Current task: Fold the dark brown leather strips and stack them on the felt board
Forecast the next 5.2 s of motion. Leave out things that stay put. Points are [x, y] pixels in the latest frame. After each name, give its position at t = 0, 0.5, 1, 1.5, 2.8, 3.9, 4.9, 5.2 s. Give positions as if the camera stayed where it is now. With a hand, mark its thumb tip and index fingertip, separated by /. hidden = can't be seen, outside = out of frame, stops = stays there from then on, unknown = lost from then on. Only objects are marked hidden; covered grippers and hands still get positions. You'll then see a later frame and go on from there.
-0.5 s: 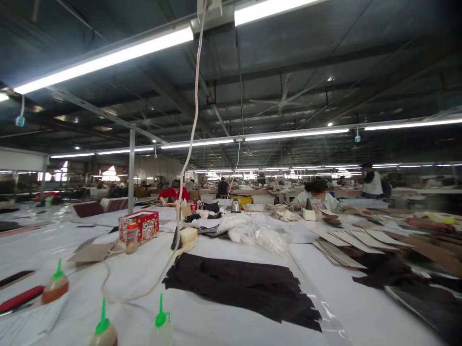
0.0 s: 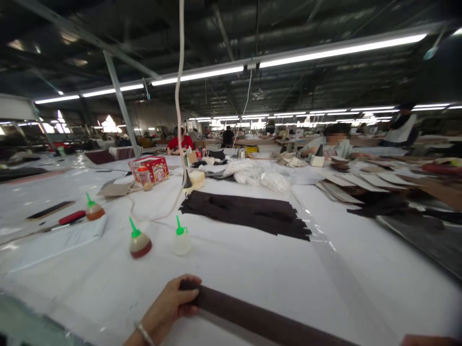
dark brown leather strip: [296, 333] [276, 330] [291, 330] [273, 320] [267, 316] [261, 313] [290, 321] [293, 317]
left hand: [204, 291]/[200, 285] [201, 294]/[202, 289] [203, 313]/[208, 287] [184, 307]/[195, 290] [183, 325]/[193, 305] [178, 326]/[192, 305] [185, 317]/[205, 297] [188, 317]/[210, 300]

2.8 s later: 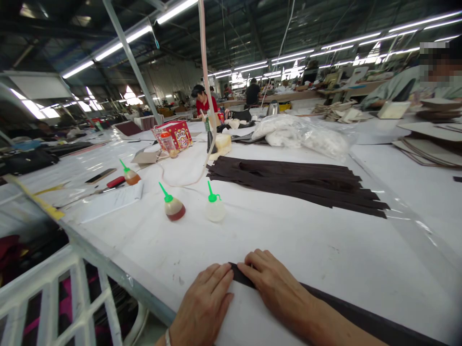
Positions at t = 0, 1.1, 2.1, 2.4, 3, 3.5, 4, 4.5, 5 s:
dark brown leather strip: [339, 307] [328, 302] [377, 320] [383, 317] [424, 338] outside outside outside outside
left hand: [228, 292]/[237, 274] [223, 291]/[235, 273] [228, 283]/[248, 268] [231, 283]/[255, 271] [256, 283]/[278, 273] [276, 300]/[299, 286] [274, 298]/[309, 291] [286, 304]/[323, 297] [258, 277]/[280, 271]
right hand: [251, 275]/[238, 274] [257, 274]/[233, 256] [271, 284]/[263, 285] [280, 289]/[273, 289] [305, 297]/[296, 298] [336, 308]/[337, 318] [375, 324]/[378, 338] [419, 344]/outside [382, 335]/outside

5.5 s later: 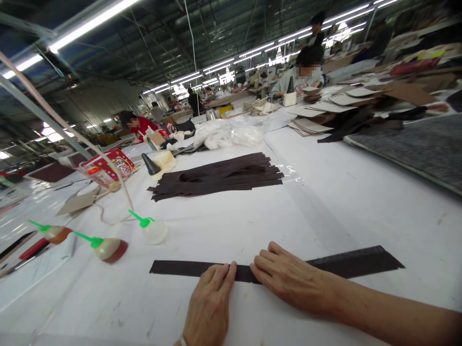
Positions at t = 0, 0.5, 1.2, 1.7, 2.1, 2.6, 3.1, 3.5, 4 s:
dark brown leather strip: [271, 274] [263, 276] [258, 279] [260, 278] [261, 280] [264, 280] [258, 280] [257, 279] [251, 279]
left hand: [221, 287]/[235, 263] [213, 287]/[233, 263] [237, 282]/[253, 267] [236, 283]/[257, 265] [235, 286]/[263, 268] [234, 281]/[263, 270] [284, 294]/[305, 279] [285, 295]/[311, 278] [280, 294]/[323, 282]
right hand: [264, 272]/[262, 278] [276, 273]/[275, 281] [276, 277]/[271, 282] [280, 280]/[274, 282] [297, 284]/[294, 291] [323, 289]/[322, 300] [335, 293]/[334, 301] [341, 298]/[334, 299] [371, 307]/[355, 301]

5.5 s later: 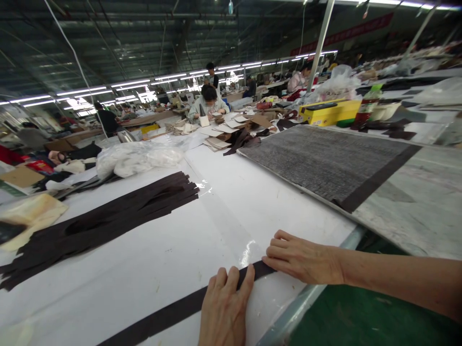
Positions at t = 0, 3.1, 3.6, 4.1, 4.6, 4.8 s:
dark brown leather strip: [386, 171] [386, 171] [386, 171] [401, 167] [397, 167] [397, 166]
left hand: [229, 292]/[251, 265] [188, 230]/[193, 223] [291, 224]/[304, 218] [334, 221]/[355, 219] [338, 219]/[362, 211] [337, 215]/[356, 208]
right hand: [275, 265]/[267, 266] [339, 199]/[328, 202] [363, 211]/[356, 209] [362, 205]/[358, 210] [364, 204]/[360, 208] [365, 203]/[361, 207]

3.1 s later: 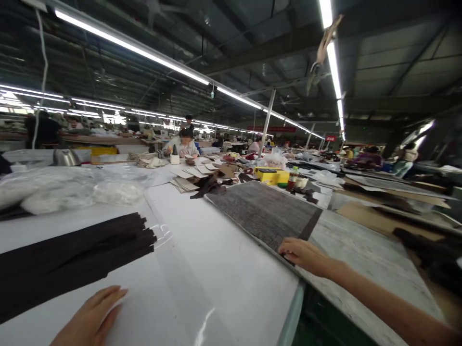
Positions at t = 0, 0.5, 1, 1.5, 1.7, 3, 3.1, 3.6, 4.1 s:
dark brown leather strip: [310, 226] [310, 226] [317, 227] [315, 227] [315, 227] [370, 212] [376, 210] [269, 303] outside
left hand: [129, 302]/[139, 290] [253, 283]/[263, 275] [285, 277]/[298, 273] [288, 274]/[302, 265] [287, 269]/[298, 262] [286, 275]/[293, 261] [285, 269]/[289, 258] [212, 324]/[206, 296] outside
right hand: [286, 253]/[280, 256] [302, 265]/[298, 263] [301, 260]/[299, 264] stops

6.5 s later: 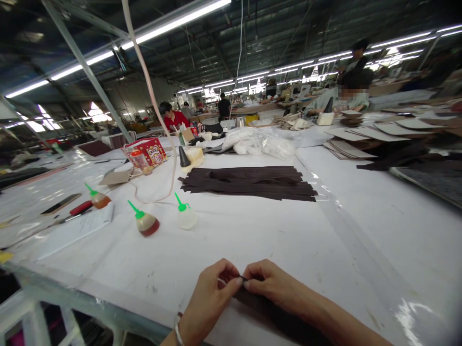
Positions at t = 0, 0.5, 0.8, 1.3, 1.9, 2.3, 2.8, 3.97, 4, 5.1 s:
dark brown leather strip: [296, 330] [306, 305] [322, 302] [299, 293] [263, 273] [255, 264] [251, 262] [247, 262] [247, 262] [210, 265]
left hand: [242, 278]/[240, 280] [210, 255]/[205, 256] [194, 253]/[191, 243] [203, 257]/[199, 258] [194, 254]/[193, 256] [174, 250]/[175, 244] [186, 275]/[194, 262] [182, 276]/[191, 260] [182, 275]/[191, 260] [186, 267]/[200, 254]
right hand: [250, 289]/[250, 294] [325, 325]/[318, 318] outside [444, 296]/[421, 282] [208, 258]/[203, 258] [206, 259]/[202, 258] [200, 255]/[195, 255] [199, 263]/[190, 263] [198, 264]/[190, 263] [216, 262]/[210, 267]

